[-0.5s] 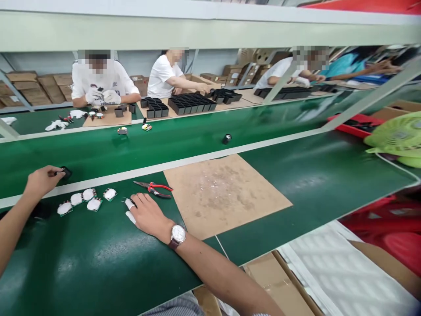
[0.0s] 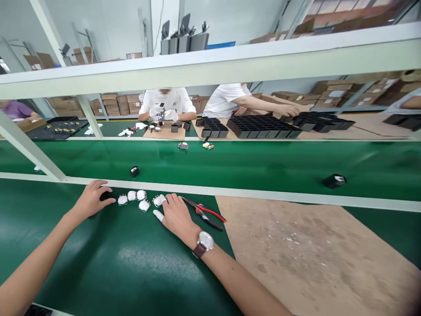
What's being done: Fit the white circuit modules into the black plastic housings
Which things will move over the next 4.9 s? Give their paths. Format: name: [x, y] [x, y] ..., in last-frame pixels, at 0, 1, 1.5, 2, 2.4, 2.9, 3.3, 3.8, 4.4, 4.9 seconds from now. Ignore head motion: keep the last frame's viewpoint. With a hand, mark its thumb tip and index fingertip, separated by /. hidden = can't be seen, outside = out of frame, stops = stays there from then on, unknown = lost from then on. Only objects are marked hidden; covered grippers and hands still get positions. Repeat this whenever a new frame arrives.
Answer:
black plastic housing: [107, 196] [131, 217] [145, 230] [142, 230] [146, 234] [146, 234] [146, 235] stops
white circuit module: [159, 200] [160, 217] [161, 228] [158, 231] [157, 234] stops
right hand: [158, 209]/[162, 204] [162, 234]/[160, 228] [167, 235]/[160, 220] [167, 238]/[158, 225] [166, 242]/[160, 228] [165, 242]/[156, 230] [164, 243]/[156, 231] [165, 241]/[157, 231] [165, 243]/[159, 235] [166, 244]/[159, 236]

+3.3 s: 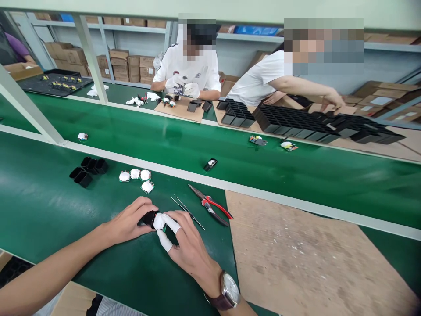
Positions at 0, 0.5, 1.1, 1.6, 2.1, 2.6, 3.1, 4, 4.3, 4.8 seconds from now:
metal tweezers: [188, 212] [188, 212] [188, 212] [188, 212] [188, 212] [188, 212] [188, 212] [188, 212] [188, 212] [183, 202]
black plastic housing: [149, 219] [151, 219] [150, 219] [150, 221] [150, 226] [155, 223] [157, 229] [165, 227] [167, 222] [159, 204]
white circuit module: [159, 221] [160, 222] [159, 221] [158, 223] [154, 224] [156, 222] [161, 230] [170, 226] [171, 218] hidden
white circuit module: [83, 136] [83, 136] [83, 136] [83, 136] [83, 136] [83, 136] [146, 149] [167, 185] stops
left hand: [154, 224]/[159, 210] [155, 226]/[160, 211] [154, 225]/[160, 211] [155, 226]/[160, 212] [154, 232]/[162, 216] [151, 219]/[160, 201] [150, 153]/[150, 147] [153, 230]/[162, 229] [157, 221]/[156, 222] [154, 194]/[148, 197]
right hand: [166, 228]/[160, 218] [167, 228]/[162, 218] [166, 229]/[162, 222] [168, 230]/[162, 223] [163, 235]/[160, 227] [164, 230]/[157, 222] [161, 230]/[155, 222] [177, 218]/[170, 204] [177, 218]/[168, 206] [190, 214]/[182, 208]

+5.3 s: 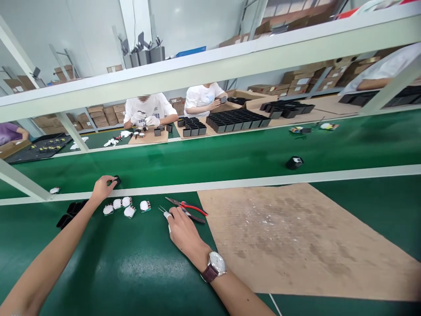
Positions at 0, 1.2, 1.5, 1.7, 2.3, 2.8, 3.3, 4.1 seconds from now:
metal tweezers: [166, 212] [171, 220] [171, 220] [171, 220] [171, 220] [171, 220] [171, 220] [150, 231]
black plastic housing: [116, 181] [248, 172] stops
white circuit module: [145, 206] [144, 236] [144, 232] [143, 228] [135, 234] [135, 237] [133, 239] [135, 235]
left hand: [118, 179]/[115, 179] [134, 244]/[139, 229] [140, 249]/[138, 220] [139, 244]/[139, 220] [139, 247]/[141, 226] [139, 246]/[143, 227] [143, 253]/[147, 234] [139, 246]/[141, 225]
right hand: [176, 221]/[168, 220] [153, 238]/[148, 224] [155, 236]/[146, 226] [155, 233]/[147, 222] [150, 243]/[141, 233] [149, 246]/[140, 241] [145, 250]/[139, 244] [164, 232]/[156, 233]

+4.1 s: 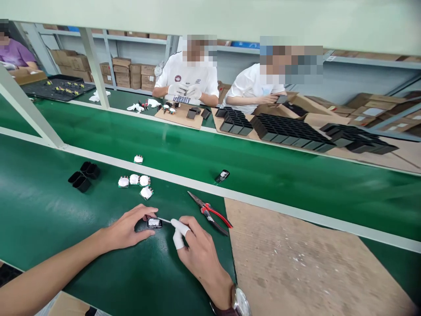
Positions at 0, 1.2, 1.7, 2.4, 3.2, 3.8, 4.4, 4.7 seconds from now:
metal tweezers: [168, 221] [164, 224] [171, 217] [173, 211] [175, 203] [174, 204] [179, 211] [179, 211]
black plastic housing: [155, 224] [152, 225] [155, 226] [176, 223] [190, 167] stops
white circuit module: [155, 222] [151, 223] [155, 225] hidden hidden [191, 166] stops
black plastic housing: [93, 171] [93, 171] [93, 171] [93, 171] [93, 171] [93, 171] [90, 171] [124, 195]
white circuit module: [138, 159] [138, 159] [138, 159] [138, 159] [138, 159] [180, 190] [154, 215] [157, 221]
left hand: [151, 230]/[159, 210] [152, 232]/[157, 217] [152, 234]/[156, 220] [151, 206]/[149, 208] [201, 176]/[207, 171] [182, 191]/[189, 192] [96, 171]/[92, 170] [130, 202]/[125, 202]
right hand: [184, 228]/[175, 226] [177, 233]/[170, 240] [184, 225]/[174, 221] [181, 221]/[177, 210] [180, 222]/[177, 212] [183, 222]/[176, 211] [158, 227]/[158, 221] [164, 228]/[158, 221]

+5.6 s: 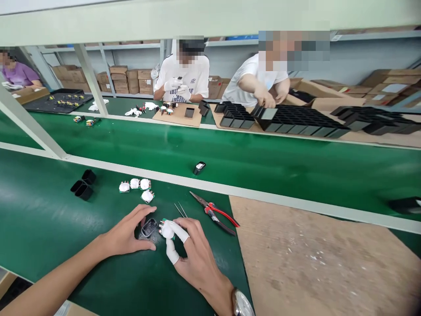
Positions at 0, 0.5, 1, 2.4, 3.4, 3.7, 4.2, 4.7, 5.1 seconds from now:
black plastic housing: [149, 228] [151, 227] [151, 230] [153, 231] [152, 232] [153, 231] [150, 236] [164, 241] [166, 239]
white circuit module: [167, 229] [162, 233] [162, 233] [160, 233] [160, 234] [161, 233] [162, 233] stops
white circuit module with green underside: [15, 147] [15, 147] [15, 147] [15, 147] [15, 147] [15, 147] [15, 147] [98, 164] [140, 173]
left hand: [154, 243]/[157, 210] [155, 234]/[162, 213] [154, 236]/[162, 218] [156, 239]/[162, 220] [157, 242]/[164, 221] [155, 241]/[163, 220] [154, 240]/[163, 233] [128, 165]/[131, 158] [141, 176]/[144, 168]
right hand: [175, 235]/[168, 224] [172, 240]/[165, 229] [171, 240]/[163, 235] [170, 241]/[162, 232] [168, 241]/[164, 232] [164, 242]/[162, 242] [164, 242]/[157, 230] [162, 244]/[158, 233] [169, 239]/[168, 223]

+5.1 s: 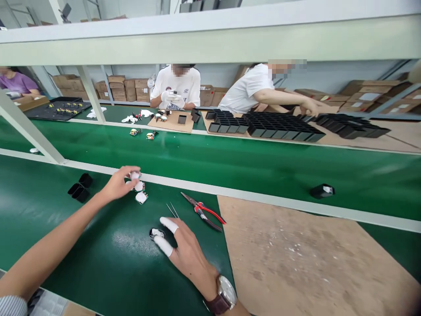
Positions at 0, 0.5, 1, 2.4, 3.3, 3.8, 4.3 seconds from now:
metal tweezers: [174, 212] [169, 217] [159, 226] [157, 225] [169, 215] [173, 209] [173, 210]
black plastic housing: [157, 234] [156, 234] [143, 225] [141, 224] [157, 226] [158, 189] [140, 167]
white circuit module: [157, 233] [156, 231] [142, 222] [140, 221] [157, 222] [147, 190] [140, 165]
white circuit module with green underside: [135, 176] [120, 206] stops
left hand: [135, 178]/[138, 171] [154, 242]/[160, 220] [151, 236]/[155, 216] [152, 237]/[155, 218] [150, 230]/[152, 230] [145, 183]/[140, 181] [113, 167]/[111, 158]
right hand: [160, 235]/[159, 220] [179, 224]/[169, 216] [175, 235]/[169, 242] [174, 234]/[170, 245] [179, 225]/[172, 214] [184, 223]/[176, 219] [180, 221]/[172, 217]

